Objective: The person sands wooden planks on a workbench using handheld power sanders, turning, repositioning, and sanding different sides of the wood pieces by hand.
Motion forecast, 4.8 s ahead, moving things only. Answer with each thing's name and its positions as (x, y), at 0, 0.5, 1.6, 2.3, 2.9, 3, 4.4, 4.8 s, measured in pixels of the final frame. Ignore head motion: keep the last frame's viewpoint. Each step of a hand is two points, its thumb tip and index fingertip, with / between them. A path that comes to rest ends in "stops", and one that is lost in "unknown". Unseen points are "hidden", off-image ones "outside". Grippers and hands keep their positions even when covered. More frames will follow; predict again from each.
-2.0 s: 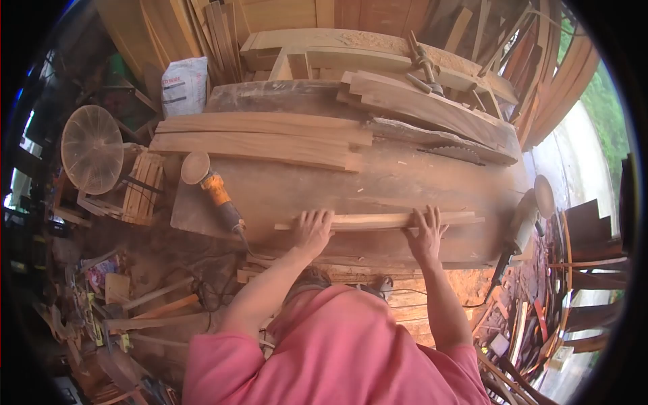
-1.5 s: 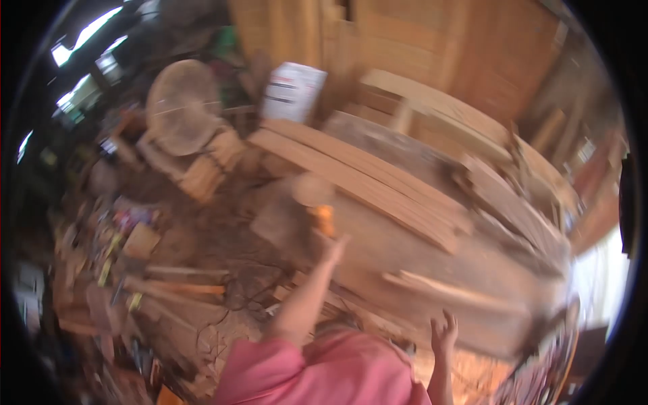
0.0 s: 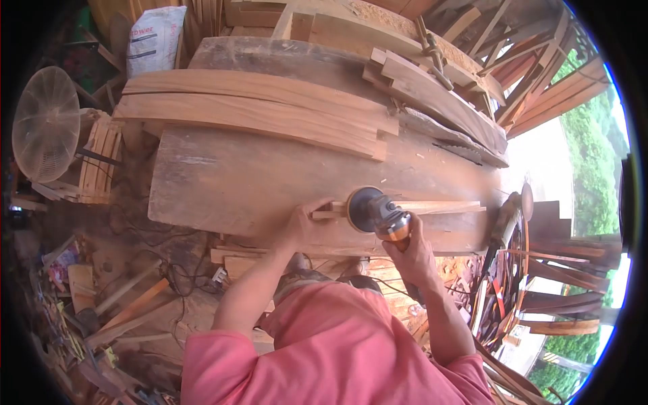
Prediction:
small orange disc sander: (390, 223) (382, 222) (429, 225) (428, 232) (451, 229) (483, 224) (489, 251) (401, 262)
short notched wooden plank: (413, 209) (406, 209) (400, 208) (412, 211) (423, 210) (427, 208) (414, 214) (415, 222)
left hand: (336, 225)/(331, 200) (331, 219)/(330, 203) (334, 220)/(331, 200) (343, 219)/(337, 202) (344, 218)/(340, 202) (343, 218)/(339, 202) (322, 226)/(325, 210) (315, 239)/(322, 219)
right hand: (387, 243)/(410, 212) (374, 235)/(397, 209) (429, 231)/(448, 218) (447, 234)/(461, 222) (469, 232)/(481, 225) (489, 225)/(499, 223) (484, 263)/(496, 249) (406, 281)/(423, 250)

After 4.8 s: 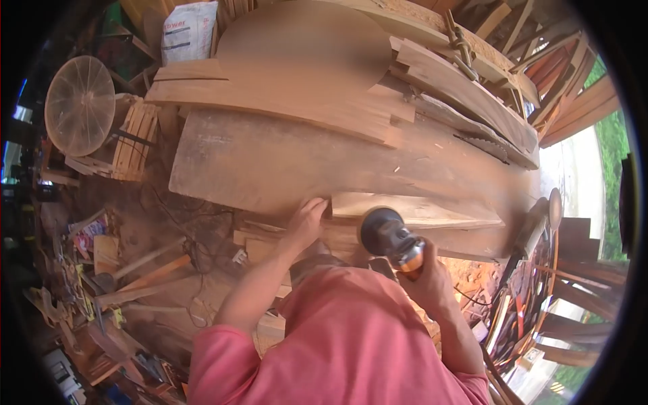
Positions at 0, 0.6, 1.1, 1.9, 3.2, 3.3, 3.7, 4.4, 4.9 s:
small orange disc sander: (404, 254) (398, 244) (522, 240) (518, 296) (384, 163) (331, 162) (207, 239) (222, 252) (266, 243)
short notched wooden plank: (420, 211) (424, 213) (403, 214) (408, 177) (460, 99) stops
long notched wooden plank: (278, 104) (278, 104) (278, 104) (278, 104) (278, 104) (278, 104) (269, 103) (259, 136) (334, 162)
left hand: (317, 219)/(326, 200) (317, 219)/(324, 201) (318, 217)/(327, 201) (443, 187)/(418, 167) (379, 226)/(371, 198) (348, 216)/(340, 199) (238, 257)/(232, 257) (248, 270)/(246, 271) (286, 265)/(276, 262)
right hand: (400, 271)/(422, 240) (397, 263)/(416, 235) (514, 248)/(526, 245) (508, 301)/(516, 294) (379, 159)/(381, 153) (336, 164)/(338, 151) (372, 147)/(392, 120) (349, 202)/(367, 188) (462, 225)/(470, 205)

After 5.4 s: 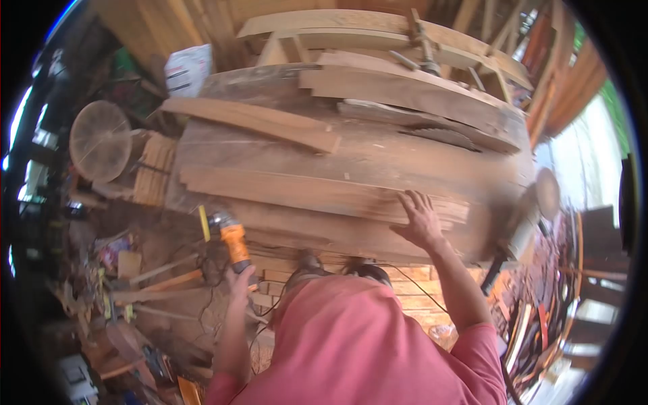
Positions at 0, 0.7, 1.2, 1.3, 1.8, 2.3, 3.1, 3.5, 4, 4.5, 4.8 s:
small orange disc sander: (233, 240) (181, 196) (202, 151) stops
large grey disc sander: (523, 225) (523, 225) (523, 225) (523, 225) (524, 228) (522, 268) (511, 279) (514, 284) (488, 273) (484, 254) (442, 231)
long notched wooden plank: (324, 195) (355, 208) (374, 207) stops
left hand: (253, 268)/(245, 265) (191, 222)/(183, 216) (204, 173)/(194, 159) (205, 171)/(193, 158) (332, 223)/(339, 182) (399, 227)/(418, 191) (549, 274)/(551, 257) (530, 272)/(535, 262) (448, 247)/(444, 238) (439, 239)/(437, 224) (373, 223)/(372, 206)
right hand: (394, 224)/(401, 192) (415, 229)/(419, 195) (416, 264)/(441, 250) (432, 283)/(455, 275) (487, 270)/(491, 268) (481, 318)/(483, 311) (469, 327)/(480, 320) (453, 331)/(460, 323) (457, 342)/(450, 329) (469, 323)/(484, 302) (441, 305)/(455, 279)

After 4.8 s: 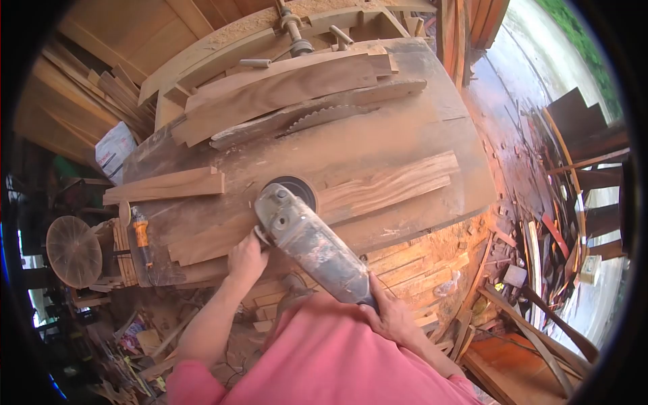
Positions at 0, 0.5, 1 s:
large grey disc sander: (309, 244) (413, 226) (260, 249)
left hand: (265, 248)/(259, 233) (369, 219)/(368, 213) (240, 262)/(234, 250)
right hand: (365, 308)/(376, 273) (443, 301)/(460, 276) (329, 313)/(339, 278)

